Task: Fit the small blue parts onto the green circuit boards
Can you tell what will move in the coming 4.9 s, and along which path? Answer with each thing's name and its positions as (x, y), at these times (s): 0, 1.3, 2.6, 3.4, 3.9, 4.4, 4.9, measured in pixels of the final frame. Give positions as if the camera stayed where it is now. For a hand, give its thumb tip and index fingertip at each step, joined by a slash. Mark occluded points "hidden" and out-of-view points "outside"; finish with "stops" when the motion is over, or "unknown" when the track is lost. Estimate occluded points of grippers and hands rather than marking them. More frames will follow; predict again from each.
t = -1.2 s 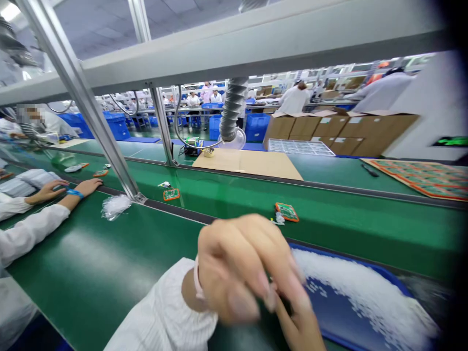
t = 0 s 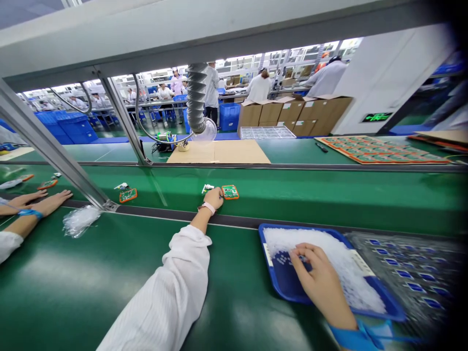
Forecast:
green circuit board in orange case: (230, 192) (220, 202) (223, 278) (228, 284) (227, 286) (228, 286) (239, 247)
left hand: (221, 198)/(220, 195) (221, 210)/(215, 197) (230, 278)/(228, 264) (236, 279)/(235, 270) (234, 273)/(234, 276) (233, 273)/(233, 275) (239, 253)/(237, 226)
right hand: (292, 253)/(290, 255) (295, 262)/(295, 269) (243, 264)/(242, 271) (285, 261)/(285, 266) (239, 272)/(238, 278) (238, 272)/(238, 281) (321, 269)/(308, 261)

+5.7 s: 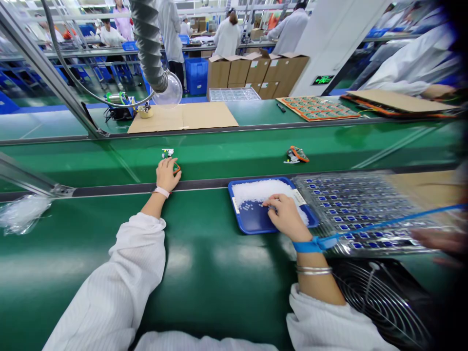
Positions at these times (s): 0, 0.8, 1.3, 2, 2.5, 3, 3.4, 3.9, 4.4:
green circuit board in orange case: (173, 168) (83, 177) stops
left hand: (180, 171)/(177, 159) (181, 172)/(180, 163) (182, 172)/(180, 164) (182, 173)/(181, 166) (183, 174)/(181, 167) (183, 174)/(181, 167) (183, 175)/(182, 169) (183, 174)/(182, 169) (207, 174)/(206, 167)

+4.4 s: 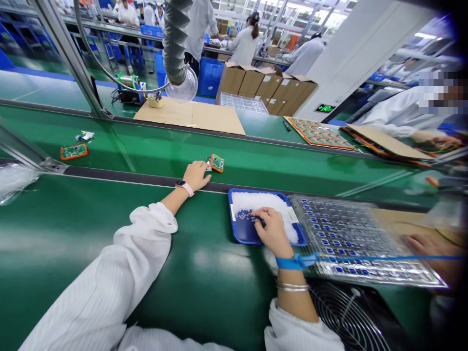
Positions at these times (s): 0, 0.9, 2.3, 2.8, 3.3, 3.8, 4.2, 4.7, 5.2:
green circuit board in orange case: (216, 163) (205, 157) (189, 239) (195, 237) (200, 233) (192, 237) (192, 238) (201, 236) (199, 148)
left hand: (209, 175)/(209, 168) (207, 163)/(200, 155) (203, 224)/(203, 227) (202, 224)/(202, 221) (202, 223)/(203, 219) (206, 224)/(207, 225) (202, 223)/(203, 227) (203, 248)/(210, 220) (191, 161)/(184, 141)
right hand: (258, 220)/(251, 215) (264, 216)/(262, 217) (207, 224)/(206, 227) (220, 220)/(218, 224) (257, 219)/(257, 223) (209, 223)/(207, 227) (207, 224)/(206, 229) (228, 219)/(225, 222) (255, 214)/(252, 214)

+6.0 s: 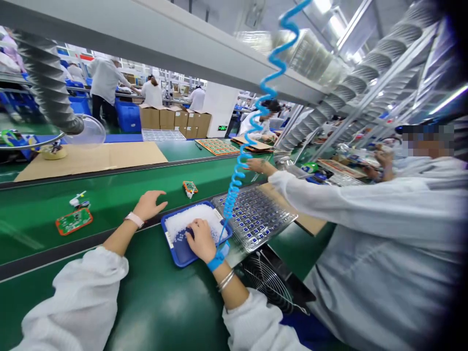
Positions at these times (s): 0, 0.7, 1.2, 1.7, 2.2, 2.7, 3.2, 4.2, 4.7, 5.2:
green circuit board in orange case: (189, 188) (186, 189) (158, 178) (103, 186) (124, 229) (115, 266) (118, 280) (117, 294) (100, 308) (108, 309)
left hand: (167, 202)/(165, 195) (186, 195)/(185, 190) (157, 176)/(154, 176) (108, 184)/(99, 183) (124, 234)/(127, 233) (132, 290)/(132, 274) (141, 290)/(142, 261) (144, 304)/(146, 271) (144, 269)/(147, 271) (147, 275)/(147, 279)
right hand: (188, 233)/(187, 230) (187, 233)/(185, 232) (196, 228)/(191, 228) (194, 232)/(190, 232) (190, 233)/(185, 231) (193, 235)/(187, 232) (193, 233)/(188, 232) (192, 236)/(193, 239) (156, 259)/(156, 265) (148, 274)/(150, 279)

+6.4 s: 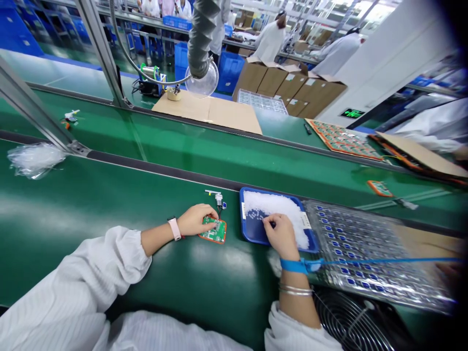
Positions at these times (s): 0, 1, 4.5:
green circuit board in orange case: (213, 230) (209, 233) (101, 126)
right hand: (265, 219)/(264, 224) (221, 224)/(219, 229) (237, 223)/(238, 221)

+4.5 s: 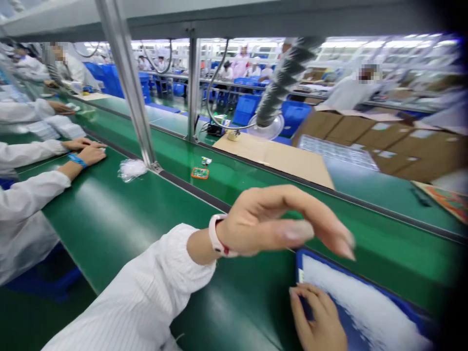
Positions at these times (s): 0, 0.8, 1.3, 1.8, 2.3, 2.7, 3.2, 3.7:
green circuit board in orange case: outside outside outside outside outside outside outside (399, 252)
right hand: (292, 296)/(292, 293) (298, 293)/(294, 297) (298, 292)/(294, 297) (300, 293)/(296, 292) (299, 293)/(296, 293) (303, 294)/(295, 295) (378, 285)/(374, 281) (391, 255)/(393, 258)

